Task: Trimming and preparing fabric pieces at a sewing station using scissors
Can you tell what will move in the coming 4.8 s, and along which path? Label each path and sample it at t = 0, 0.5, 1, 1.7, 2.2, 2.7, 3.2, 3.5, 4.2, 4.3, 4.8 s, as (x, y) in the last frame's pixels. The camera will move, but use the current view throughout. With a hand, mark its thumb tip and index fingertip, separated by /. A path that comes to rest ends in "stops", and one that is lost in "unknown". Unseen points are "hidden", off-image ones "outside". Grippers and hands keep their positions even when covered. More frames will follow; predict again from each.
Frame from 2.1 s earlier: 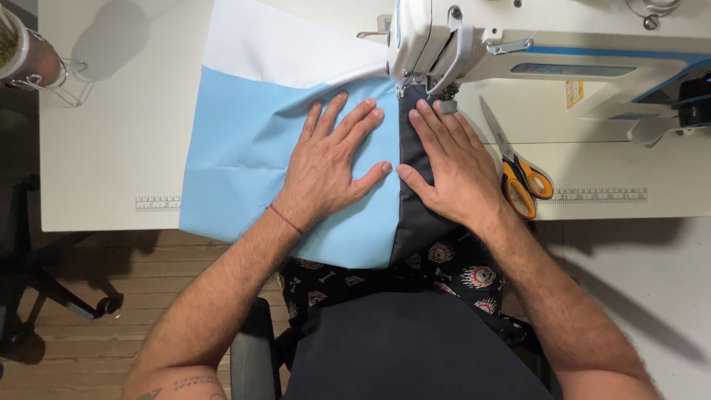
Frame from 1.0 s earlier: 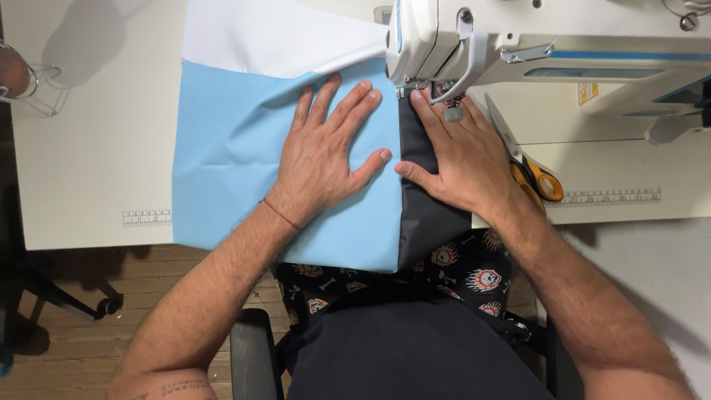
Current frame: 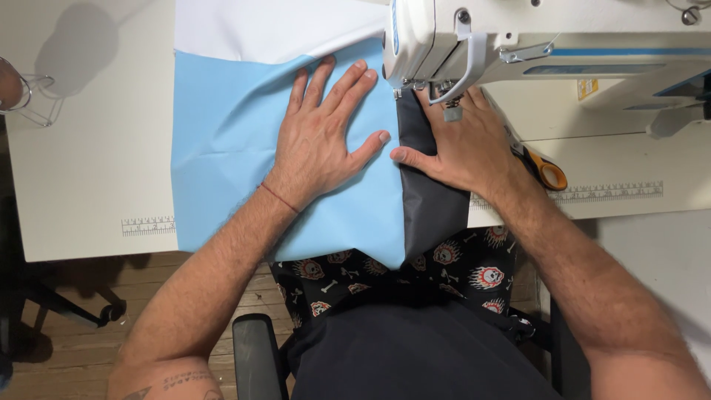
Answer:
blue, white and black fabric panel: (314, 124) (315, 121) (313, 122) (331, 215) (337, 242) (328, 230) (331, 235) (330, 220) (336, 202) (334, 198) (335, 167)
left hand: (385, 136)/(372, 74) (384, 128)/(371, 66) (382, 130)/(368, 68) (395, 280)/(405, 266) (444, 208)/(397, 195) (291, 260)/(306, 248) (414, 357)/(409, 321) (420, 285)/(402, 250) (171, 283)/(162, 261) (93, 297)/(102, 311) (393, 200)/(402, 184)
right hand: (393, 158)/(417, 87) (393, 156)/(421, 90) (400, 143)/(420, 94) (455, 240)/(476, 208) (500, 167)/(501, 153) (506, 189)/(461, 188) (468, 232)/(455, 245) (468, 242)/(458, 249) (469, 257)/(454, 260) (468, 259)/(454, 261) (463, 258)/(451, 256)

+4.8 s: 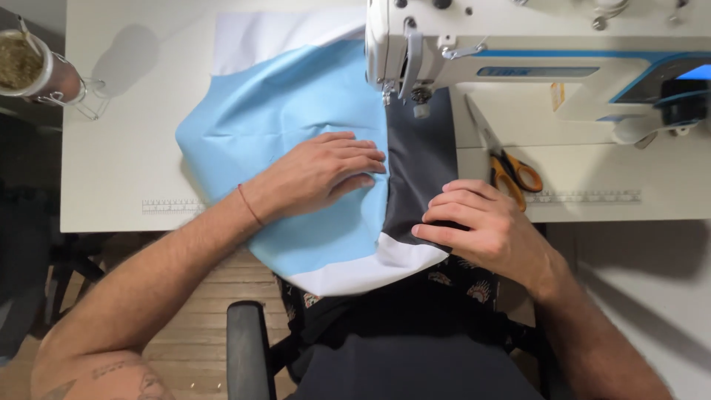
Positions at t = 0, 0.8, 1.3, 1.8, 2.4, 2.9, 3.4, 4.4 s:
blue, white and black fabric panel: (322, 150) (304, 128) (313, 133) (315, 134) (317, 136) (318, 133) (316, 118) (307, 107)
left hand: (375, 184)/(385, 173) (373, 182)/(365, 179) (378, 143)/(380, 106) (376, 128)/(379, 109) (373, 128)/(377, 116) (371, 122)/(377, 107) (370, 111)/(376, 94) (371, 175)/(376, 129)
right hand: (427, 230)/(418, 229) (427, 186)/(408, 165) (393, 145)/(389, 108) (398, 159)/(402, 103) (401, 166)/(422, 104) (403, 160)/(424, 103) (401, 150)/(444, 125) (441, 165)/(428, 138)

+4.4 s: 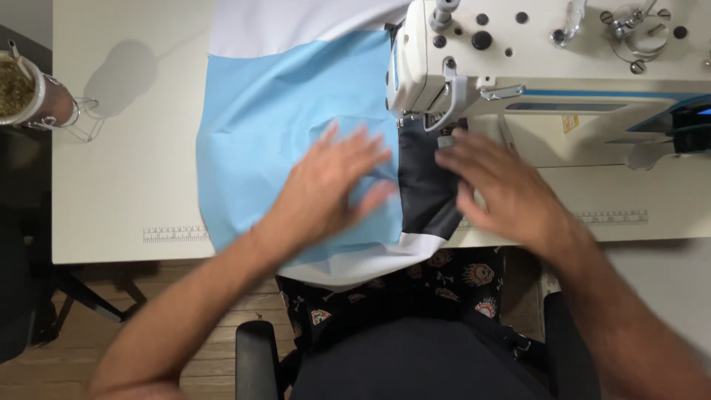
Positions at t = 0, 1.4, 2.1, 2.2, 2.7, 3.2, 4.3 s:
blue, white and black fabric panel: (322, 136) (302, 169) (310, 149) (311, 146) (316, 148) (320, 162) (323, 152)
left hand: (388, 204)/(394, 158) (387, 198)/(368, 185) (364, 233)/(353, 234) (366, 237)/(362, 239) (358, 237)/(352, 241) (373, 283)/(363, 290) (414, 284)/(400, 266)
right hand: (456, 191)/(443, 165) (462, 180)/(470, 164) (401, 189)/(414, 191) (403, 197)/(414, 196) (418, 205)/(412, 211) (414, 235)/(421, 238) (412, 275)/(417, 275)

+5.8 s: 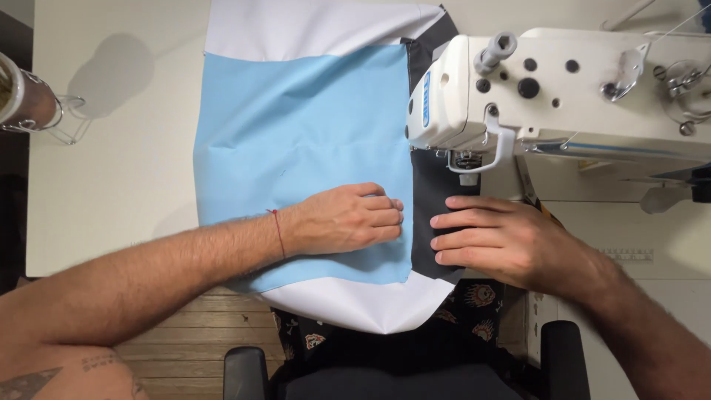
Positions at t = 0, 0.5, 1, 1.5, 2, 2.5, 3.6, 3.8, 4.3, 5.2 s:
blue, white and black fabric panel: (328, 161) (325, 158) (329, 150) (322, 146) (325, 148) (323, 149) (330, 131) (330, 128) (337, 131) (330, 147)
left hand: (393, 227)/(391, 229) (396, 235)/(389, 230) (400, 232)/(397, 231) (393, 241)/(395, 241) (417, 170)/(400, 112) (415, 179)/(398, 105) (415, 165)/(399, 82) (413, 166)/(399, 79) (418, 178)/(396, 98) (417, 276)/(434, 270)
right hand: (457, 260)/(441, 258) (467, 260)/(448, 264) (464, 238)/(426, 207) (429, 208)/(414, 172) (434, 219)/(414, 191) (441, 233)/(417, 212) (445, 215)/(420, 185) (447, 215)/(420, 183) (456, 284)/(437, 227) (498, 208)/(428, 203)

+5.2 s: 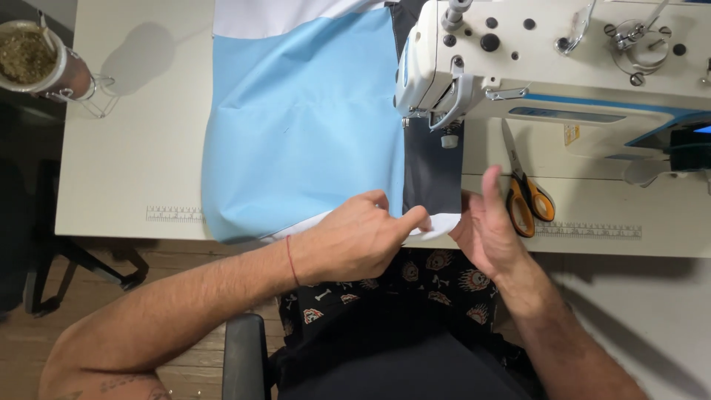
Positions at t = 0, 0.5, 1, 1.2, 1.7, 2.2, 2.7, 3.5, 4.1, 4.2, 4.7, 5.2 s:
blue, white and black fabric panel: (324, 117) (323, 113) (323, 106) (323, 107) (319, 106) (327, 111) (330, 104) (327, 106) (329, 99) (330, 95) (328, 80) (329, 78)
left hand: (402, 234)/(418, 228) (380, 218)/(395, 209) (375, 225)/(408, 224) (370, 220)/(399, 220) (374, 223)/(384, 222) (395, 186)/(396, 111) (393, 190)/(395, 109) (389, 189)/(392, 105) unknown
right hand: (478, 172)/(418, 177) (441, 202)/(431, 229) (446, 166)/(439, 182) (455, 163)/(450, 186) (430, 188)/(417, 174) (434, 203)/(415, 176) (433, 198)/(410, 143) (438, 206)/(461, 159) (445, 177)/(469, 157) (445, 172)/(456, 142) (441, 157)/(478, 167) (447, 197)/(430, 165)

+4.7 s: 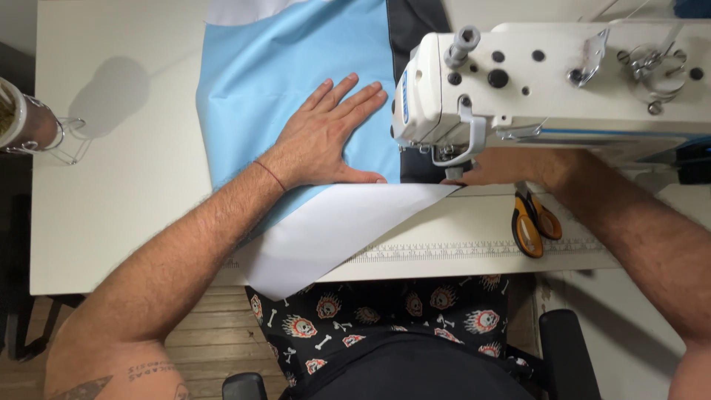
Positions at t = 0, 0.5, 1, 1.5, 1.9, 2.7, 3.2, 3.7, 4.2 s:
blue, white and black fabric panel: (314, 111) (316, 114) (313, 153) (311, 156) (320, 188) (318, 171) (307, 148) (304, 148) (302, 158)
left hand: (384, 186)/(385, 96) (410, 246)/(403, 185) (391, 219)/(401, 196) (401, 248)/(393, 235) (387, 223)/(401, 227) (423, 291)/(438, 220) (435, 257)/(400, 235) (392, 215)/(391, 152) (374, 200)/(393, 153)
right hand: (438, 182)/(476, 189) (448, 229)/(428, 197) (437, 209)/(425, 201) (437, 228)/(424, 226) (455, 215)/(456, 206) (426, 231)/(430, 228) (435, 223)/(423, 219) (417, 239)/(430, 227) (420, 239)/(435, 226)

